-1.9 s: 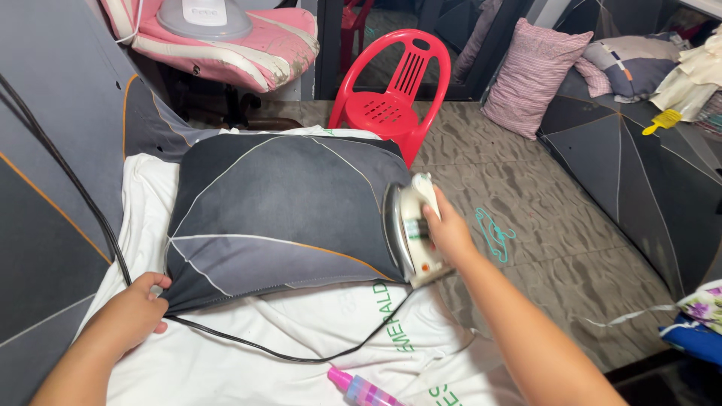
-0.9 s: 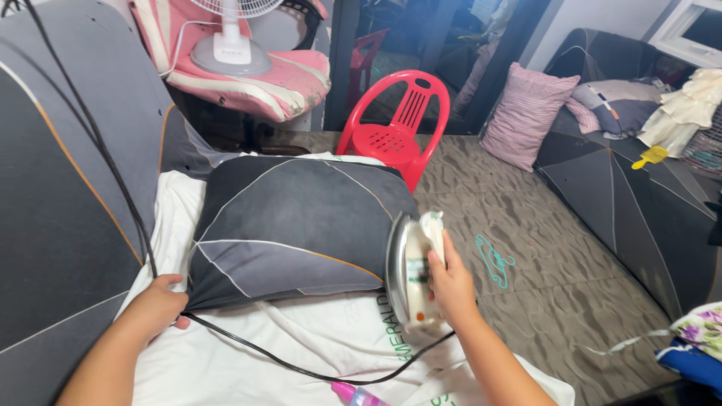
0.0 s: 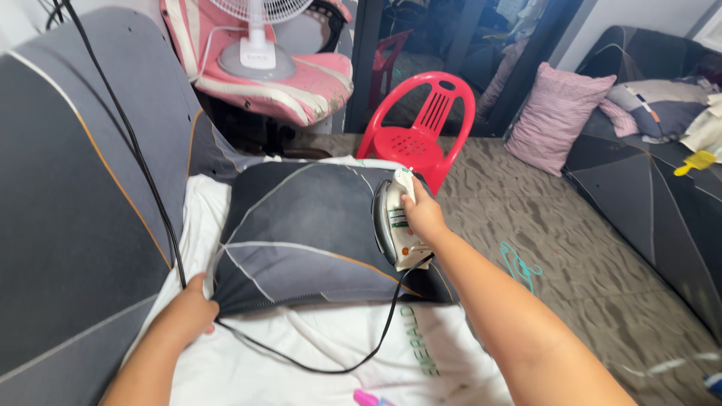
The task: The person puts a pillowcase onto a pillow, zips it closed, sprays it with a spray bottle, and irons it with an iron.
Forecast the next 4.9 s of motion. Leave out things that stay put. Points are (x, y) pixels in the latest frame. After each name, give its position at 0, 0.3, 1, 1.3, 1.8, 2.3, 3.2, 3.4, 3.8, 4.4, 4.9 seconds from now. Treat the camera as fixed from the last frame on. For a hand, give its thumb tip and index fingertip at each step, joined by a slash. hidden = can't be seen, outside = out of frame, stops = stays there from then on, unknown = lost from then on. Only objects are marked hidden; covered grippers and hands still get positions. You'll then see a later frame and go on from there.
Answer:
white corded iron: (398, 222) (407, 265) (376, 215) (372, 196) (384, 250) (379, 260) (357, 212) (360, 243) (371, 295) (308, 213) (305, 202)
left hand: (207, 307)/(200, 273) (200, 310)/(197, 272) (212, 307)/(210, 273) (216, 308)/(213, 275) (208, 310)/(210, 272) (216, 303)/(206, 276) (227, 304)/(220, 272) (222, 305)/(217, 272) (219, 307)/(212, 273) (226, 304)/(220, 269) (220, 300)/(217, 266)
right hand: (404, 196)/(410, 174) (417, 248)/(426, 221) (383, 183)/(394, 165) (376, 165)/(386, 148) (390, 228)/(398, 200) (390, 241)/(398, 214) (361, 185)/(369, 164) (363, 221)/(371, 193) (374, 288)/(379, 250) (300, 180)/(311, 159) (293, 175)/(302, 148)

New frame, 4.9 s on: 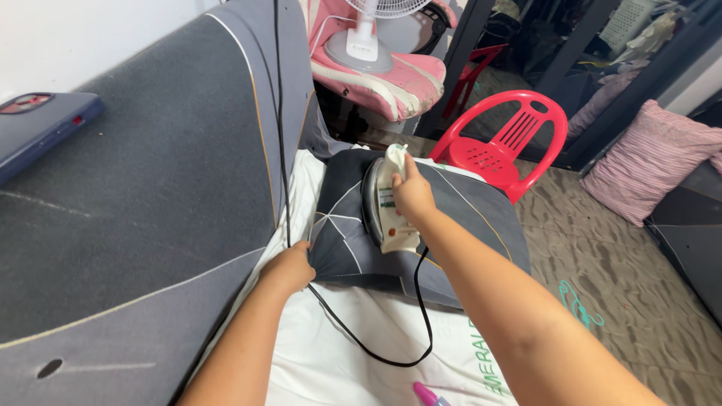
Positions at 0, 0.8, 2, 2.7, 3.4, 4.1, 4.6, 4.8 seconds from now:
grey geometric-patterned pillow: (417, 228) (422, 237) (419, 237) (411, 239) (413, 241) (468, 239) (459, 260) (459, 260)
white corded iron: (390, 203) (403, 309) (399, 296) (416, 370) (416, 370) (416, 370) (414, 364) (420, 369)
left hand: (306, 273)/(306, 242) (303, 283)/(299, 253) (302, 281)/(300, 252) (299, 281)/(294, 252) (302, 281)/(297, 253) (328, 279)/(339, 243) (340, 298)/(352, 269) (343, 280)/(342, 259)
right hand: (396, 175)/(408, 152) (415, 314)/(426, 273) (419, 292)/(431, 256) (443, 281)/(445, 249) (423, 247)/(428, 220) (623, 232)/(616, 241) (424, 390)/(436, 355) (435, 381)/(448, 368)

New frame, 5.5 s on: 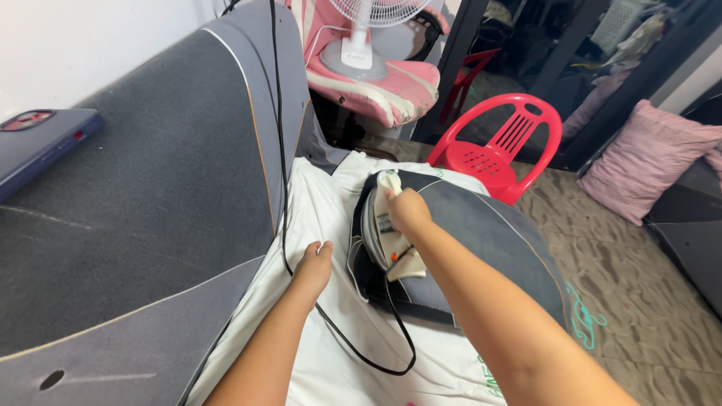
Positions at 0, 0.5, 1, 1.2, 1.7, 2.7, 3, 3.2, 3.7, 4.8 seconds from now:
grey geometric-patterned pillow: (457, 250) (457, 250) (457, 250) (457, 250) (457, 250) (471, 263) (466, 261) (466, 266) (472, 270) (471, 263)
white corded iron: (389, 227) (383, 234) (392, 294) (383, 305) (401, 334) (407, 242) (407, 265) (415, 291) (434, 337) (430, 245)
left hand: (327, 246)/(319, 245) (324, 243)/(319, 246) (314, 244)/(312, 247) (304, 244)/(306, 247) (308, 245)/(306, 247) (376, 294)/(337, 271) (365, 317)/(349, 282) (353, 323)/(339, 296) (342, 333)/(350, 313) (344, 318)/(346, 317)
right hand: (386, 191)/(398, 215) (369, 201)/(386, 225) (373, 278)/(387, 283) (371, 302)/(389, 303) (395, 323)/(415, 324) (405, 213)/(412, 225) (405, 244)/(417, 253) (416, 273)/(424, 280) (433, 328)/(442, 332) (430, 213)/(437, 231)

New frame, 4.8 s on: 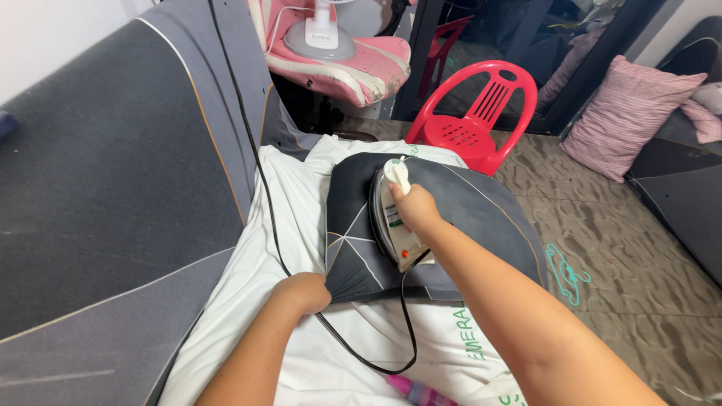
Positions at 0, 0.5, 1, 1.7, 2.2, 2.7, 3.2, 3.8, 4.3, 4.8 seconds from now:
grey geometric-patterned pillow: (431, 229) (435, 236) (435, 236) (435, 236) (435, 236) (435, 236) (435, 236) (424, 202) (486, 104) (346, 170)
white corded iron: (397, 217) (414, 306) (369, 221) (351, 228) (370, 276) (389, 325) (417, 349) stops
left hand: (316, 295)/(320, 294) (313, 273)/(310, 269) (314, 251)/(309, 245) (307, 234)/(303, 232) (293, 236)/(295, 237) (296, 247)/(300, 248) (299, 244)/(303, 244) (309, 240)/(308, 242) (319, 228)/(297, 216) (272, 205)/(260, 210)
right hand: (392, 184)/(403, 202) (407, 280)/(417, 283) (366, 183)/(379, 200) (329, 214)/(346, 218) (357, 276)/(362, 268) (373, 338)/(380, 320) (476, 244)/(457, 264) (490, 156)/(491, 153) (528, 12)/outside (406, 95)/(413, 71)

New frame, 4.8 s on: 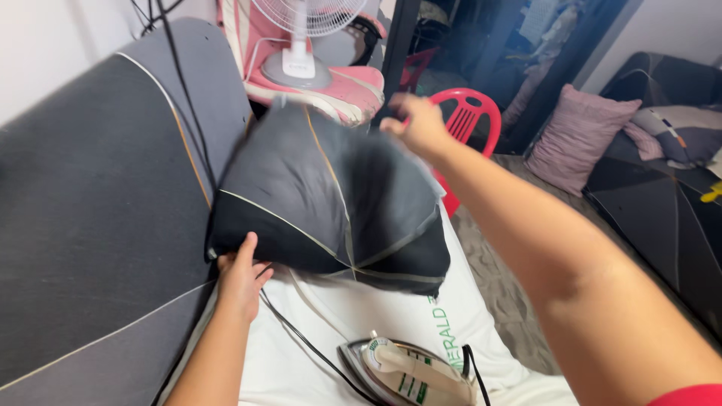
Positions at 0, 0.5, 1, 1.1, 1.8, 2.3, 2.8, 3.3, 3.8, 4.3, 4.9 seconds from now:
grey geometric-patterned pillow: (329, 201) (333, 220) (330, 212) (328, 212) (329, 207) (328, 207) (321, 210) (324, 202) stops
white corded iron: (406, 373) (398, 389) (446, 272) (434, 270) (434, 259) (441, 265) (439, 258) (408, 213) (406, 247) (409, 249) (426, 222)
left hand: (254, 236)/(242, 241) (261, 242)/(218, 237) (277, 249)/(262, 231) (280, 249)/(257, 232) (279, 243)/(254, 231) (273, 243)/(255, 230) (268, 247)/(249, 236) (274, 243)/(256, 234) (272, 240)/(255, 229) (270, 243)/(252, 233) (277, 244)/(257, 232)
right hand: (385, 128)/(391, 105) (400, 395)/(399, 370) (468, 250)/(466, 261) (455, 244)/(455, 253) (446, 234)/(451, 241) (452, 240)/(463, 242) (452, 226)/(449, 240) (419, 176)/(419, 190) (418, 226)/(421, 236) (429, 224)/(429, 233) (454, 190)/(455, 199)

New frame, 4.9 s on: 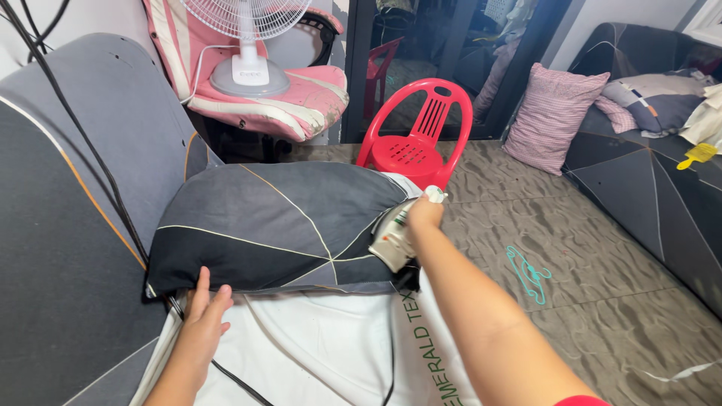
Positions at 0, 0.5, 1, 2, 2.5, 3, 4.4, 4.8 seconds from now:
grey geometric-patterned pillow: (282, 229) (280, 235) (287, 239) (358, 234) (348, 254) stops
white corded iron: (400, 231) (419, 289) (407, 405) (393, 401) (382, 399) (420, 264) (412, 237) (426, 294)
left hand: (225, 289)/(205, 274) (227, 293)/(200, 276) (225, 298)/(198, 277) (222, 294)/(210, 280) (248, 329)/(241, 293) (245, 328)/(250, 292) (266, 347)/(249, 298) (265, 350)/(247, 302)
right hand: (426, 194)/(429, 202) (432, 252)/(434, 264) (400, 377)/(407, 365) (471, 234)/(480, 228) (394, 401)/(389, 359) (431, 242)/(444, 210) (427, 217)/(426, 186) (445, 286)/(439, 248)

